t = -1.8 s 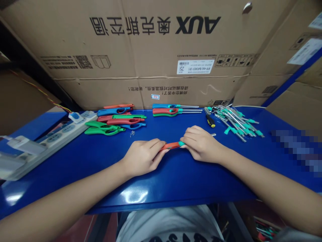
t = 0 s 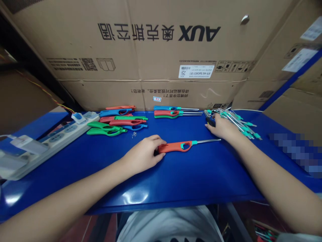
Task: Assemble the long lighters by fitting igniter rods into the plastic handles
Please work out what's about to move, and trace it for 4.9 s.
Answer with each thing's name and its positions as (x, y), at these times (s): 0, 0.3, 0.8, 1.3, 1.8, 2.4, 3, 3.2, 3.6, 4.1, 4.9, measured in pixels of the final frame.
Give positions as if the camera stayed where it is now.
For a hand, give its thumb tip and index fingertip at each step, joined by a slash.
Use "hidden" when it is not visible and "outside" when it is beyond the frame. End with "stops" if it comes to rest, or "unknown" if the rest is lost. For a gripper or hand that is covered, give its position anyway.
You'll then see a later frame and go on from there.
red long lighter: (185, 146) (187, 147) (178, 155) (182, 153) (189, 150) (191, 150) (191, 150) (192, 150) (192, 150) (188, 150) (187, 150)
black and yellow screwdriver: (210, 120) (219, 110) (149, 129) (155, 118) (186, 119) (187, 121) (188, 120) (187, 121) (185, 121) (182, 121) (180, 124)
left hand: (163, 153)/(168, 147) (166, 157)/(171, 150) (170, 164)/(176, 154) (173, 161)/(178, 152) (172, 154)/(173, 144) (169, 144)/(170, 145) (171, 143)/(170, 145) (171, 146)/(172, 148) (175, 155)/(176, 154) (173, 155)/(175, 142) (171, 156)/(176, 145)
right hand: (206, 125)/(212, 119) (210, 107)/(210, 108) (148, 130)/(149, 127) (162, 112)/(162, 113) (197, 102)/(191, 112) (195, 103)/(190, 115) (197, 103)/(191, 113) (188, 115)/(185, 105) (178, 131)/(182, 103) (175, 130)/(178, 105) (174, 133)/(174, 109)

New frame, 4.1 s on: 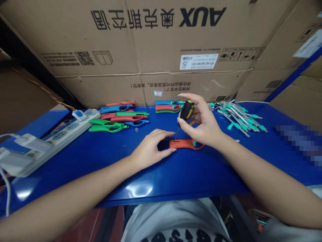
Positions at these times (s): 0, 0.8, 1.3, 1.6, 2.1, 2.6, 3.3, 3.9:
black and yellow screwdriver: (185, 113) (183, 117) (183, 117) (183, 117) (183, 119) (178, 121) (178, 125) (180, 126)
left hand: (175, 149)/(177, 136) (174, 150)/(179, 139) (174, 151)/(178, 140) (174, 150)/(178, 140) (174, 150)/(179, 140) (175, 152)/(177, 146) (176, 155)/(179, 149) (177, 157)/(184, 145)
right hand: (177, 124)/(180, 98) (176, 127)/(176, 102) (176, 128)/(176, 103) (177, 127)/(177, 103) (177, 127)/(175, 104) (172, 133)/(170, 104) (178, 125)/(169, 109) (183, 124)/(168, 109)

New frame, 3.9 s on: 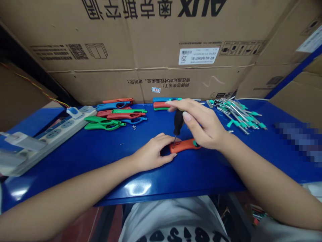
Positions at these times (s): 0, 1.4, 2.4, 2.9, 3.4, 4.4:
right hand: (181, 121)/(166, 106) (174, 125)/(171, 111) (172, 128)/(170, 115) (180, 117)/(166, 110) (182, 114)/(164, 109) (175, 127)/(171, 117)

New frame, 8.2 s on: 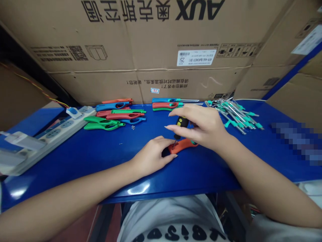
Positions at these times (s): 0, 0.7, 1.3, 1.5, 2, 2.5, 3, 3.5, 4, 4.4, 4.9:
red long lighter: (188, 143) (187, 143) (183, 144) (179, 142) (173, 115) (174, 113) stops
black and yellow screwdriver: (181, 127) (182, 126) (222, 97) (221, 104) (222, 104) (216, 111) (215, 111) (216, 115) stops
left hand: (176, 155)/(179, 146) (176, 155)/(179, 147) (166, 151)/(169, 143) (160, 146)/(165, 142) (157, 119)/(159, 118) (161, 116)/(163, 113) (161, 114)/(163, 112) (156, 109)/(153, 105) (118, 148)/(116, 142) (130, 139)/(127, 141) (110, 127)/(107, 122)
right hand: (168, 129)/(168, 118) (166, 132)/(171, 120) (212, 98)/(218, 99) (213, 105)/(215, 104) (216, 107)/(216, 104) (211, 119)/(210, 111) (210, 116)/(210, 110) (215, 105)/(212, 107) (203, 111)/(202, 114) stops

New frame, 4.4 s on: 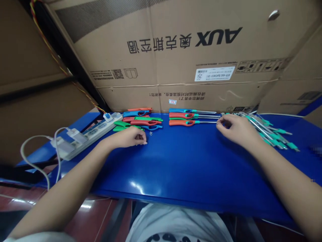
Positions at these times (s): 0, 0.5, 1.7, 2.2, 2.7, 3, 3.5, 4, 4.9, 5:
green handle shell half: (124, 124) (129, 127) (184, 155) (181, 149) (179, 145) (185, 144) (186, 141) stops
green handle shell half: hidden hidden (184, 158) (181, 152) (190, 147) (189, 161) (189, 160) (185, 153) stops
metal igniter rod with wire: hidden hidden hidden hidden hidden hidden (260, 120) (256, 108) (203, 136) (200, 135)
left hand: (148, 143)/(145, 145) (133, 131)/(132, 126) (188, 167)/(186, 151) (170, 154)/(176, 146) (177, 150)/(179, 138) (181, 148)/(180, 138) (181, 165)/(180, 157) (176, 157)/(176, 151) (181, 148)/(181, 131) (181, 146)/(181, 131)
right hand: (219, 125)/(219, 127) (219, 125)/(218, 126) (195, 163)/(191, 157) (193, 159)/(194, 156) (199, 142)/(205, 146) (197, 151)/(214, 152) (254, 129)/(258, 126) (254, 117)/(256, 116) (201, 140)/(204, 138) (201, 139)/(204, 138)

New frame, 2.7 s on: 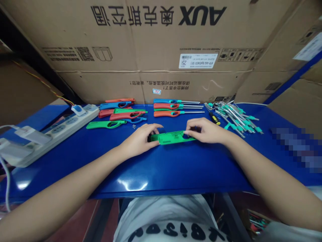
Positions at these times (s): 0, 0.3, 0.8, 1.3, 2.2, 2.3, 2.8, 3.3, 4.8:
green handle shell half: (164, 136) (170, 135) (170, 132) stops
green handle shell half: (175, 138) (174, 152) (175, 151) (170, 145) (169, 144) (169, 144) (169, 144) (169, 145) (167, 145)
metal igniter rod with wire: hidden hidden (237, 109) (233, 98) (187, 126) (185, 126) (186, 139) (187, 140) (187, 143)
left hand: (162, 142)/(164, 130) (166, 139)/(165, 130) (166, 157)/(165, 149) (161, 149)/(161, 143) (166, 140)/(165, 123) (166, 138)/(165, 122) (166, 134)/(164, 132) (166, 139)/(169, 136) (165, 140)/(167, 140)
right hand: (184, 133)/(189, 136) (182, 142)/(197, 141) (231, 118)/(234, 115) (231, 106)/(234, 105) (186, 130)/(189, 128) (186, 129)/(188, 129) (189, 142)/(189, 143) (189, 142)/(191, 141) (191, 145)/(190, 144)

